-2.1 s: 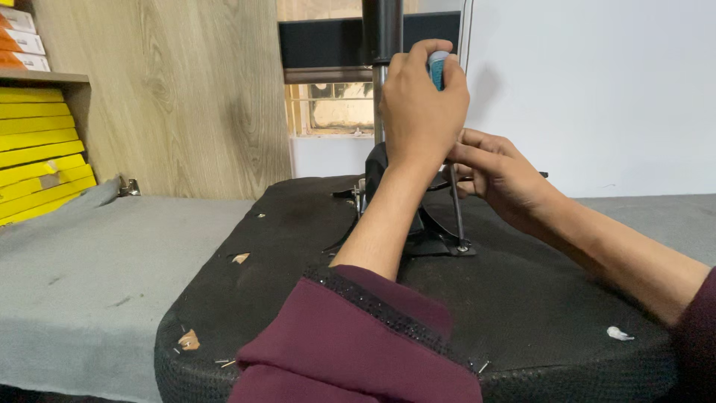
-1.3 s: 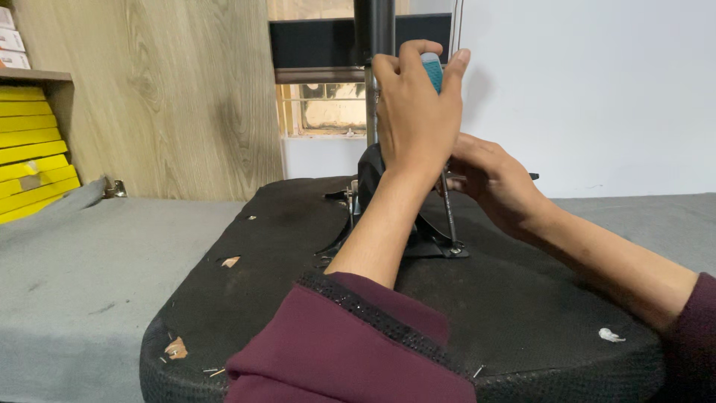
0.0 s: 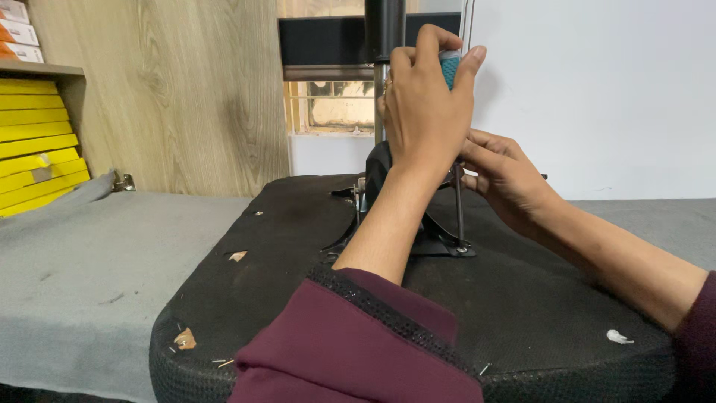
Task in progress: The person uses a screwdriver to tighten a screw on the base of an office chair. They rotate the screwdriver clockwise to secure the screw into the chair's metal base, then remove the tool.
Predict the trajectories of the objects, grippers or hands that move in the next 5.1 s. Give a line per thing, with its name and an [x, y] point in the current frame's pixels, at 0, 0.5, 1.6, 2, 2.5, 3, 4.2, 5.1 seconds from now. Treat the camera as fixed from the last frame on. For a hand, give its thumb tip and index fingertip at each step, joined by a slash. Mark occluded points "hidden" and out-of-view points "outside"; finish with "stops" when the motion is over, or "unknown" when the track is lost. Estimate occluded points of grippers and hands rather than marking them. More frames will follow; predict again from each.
teal and gray screwdriver: [454, 139] [457, 140] [451, 142] [451, 142] [452, 143] [453, 139] [622, 144] [602, 240]
left hand: [477, 54]/[450, 45] [454, 58]/[454, 48] [445, 62]/[439, 43] [453, 60]/[431, 46] [441, 71]/[447, 45] [458, 60]/[446, 43] [552, 237]/[557, 221] [548, 230]/[558, 222]
right hand: [460, 140]/[435, 144] [457, 145]/[446, 148] [469, 142]/[444, 156] [451, 155]/[455, 150] [464, 136]/[442, 152] [452, 145]/[437, 138] [614, 146]/[622, 142] [576, 241]/[584, 241]

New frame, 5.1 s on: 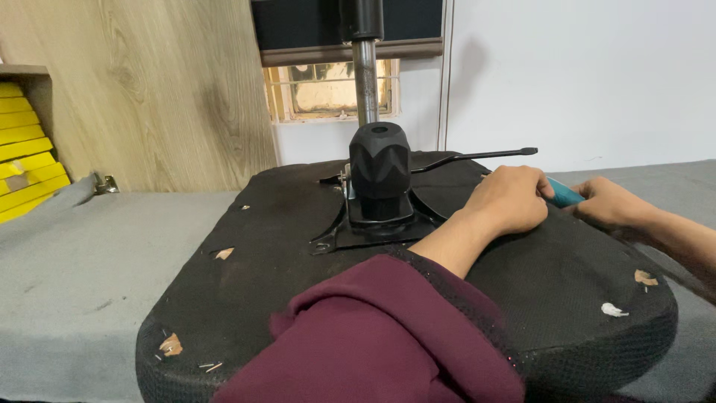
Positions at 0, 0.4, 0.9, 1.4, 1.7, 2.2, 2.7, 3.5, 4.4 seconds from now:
teal and gray screwdriver: [593, 209] [595, 195] [608, 184] [581, 188] [583, 193] [579, 82] [557, 99] [545, 108] [545, 108]
small silver screw: hidden hidden [556, 196] [540, 206] stops
left hand: [536, 202]/[546, 194] [534, 182]/[539, 170] [529, 195]/[540, 185] [536, 205]/[534, 196] [534, 205]/[538, 199] [528, 207]/[534, 200] [527, 210]/[530, 202] [553, 188]/[538, 191] [550, 177]/[537, 176]
right hand: [567, 213]/[574, 212] [567, 204]/[568, 209] [581, 184]/[574, 198] [546, 202]/[569, 209] [543, 203]/[562, 210] [615, 48]/[554, 73] [591, 72]/[536, 89] [547, 106]/[526, 108] [562, 104]/[534, 115]

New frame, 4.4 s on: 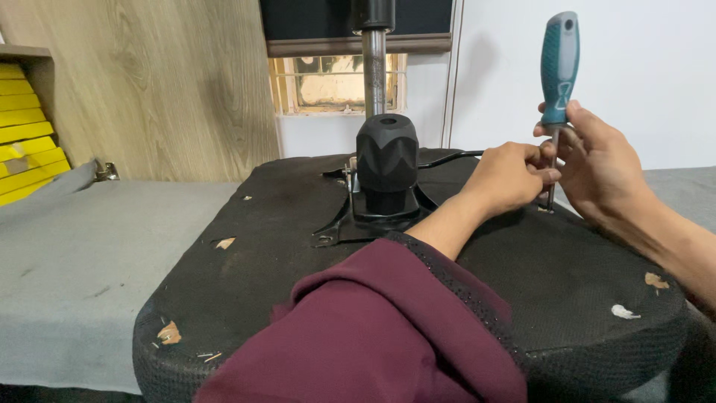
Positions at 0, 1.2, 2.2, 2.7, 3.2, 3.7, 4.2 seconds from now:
teal and gray screwdriver: [556, 106] [570, 101] [559, 105] [552, 105] [559, 103] [580, 105] [559, 105]
left hand: [557, 177]/[544, 175] [553, 165]/[558, 165] [569, 170]/[540, 167] [556, 158]/[559, 167] [557, 162]/[554, 156] [558, 174]/[546, 167] [564, 177]/[541, 168]
right hand: [575, 103]/[545, 112] [549, 116]/[554, 109] [576, 107]/[548, 111] [572, 107]/[540, 116] [571, 104]/[537, 108] [583, 104]/[557, 111] [562, 114]/[554, 110]

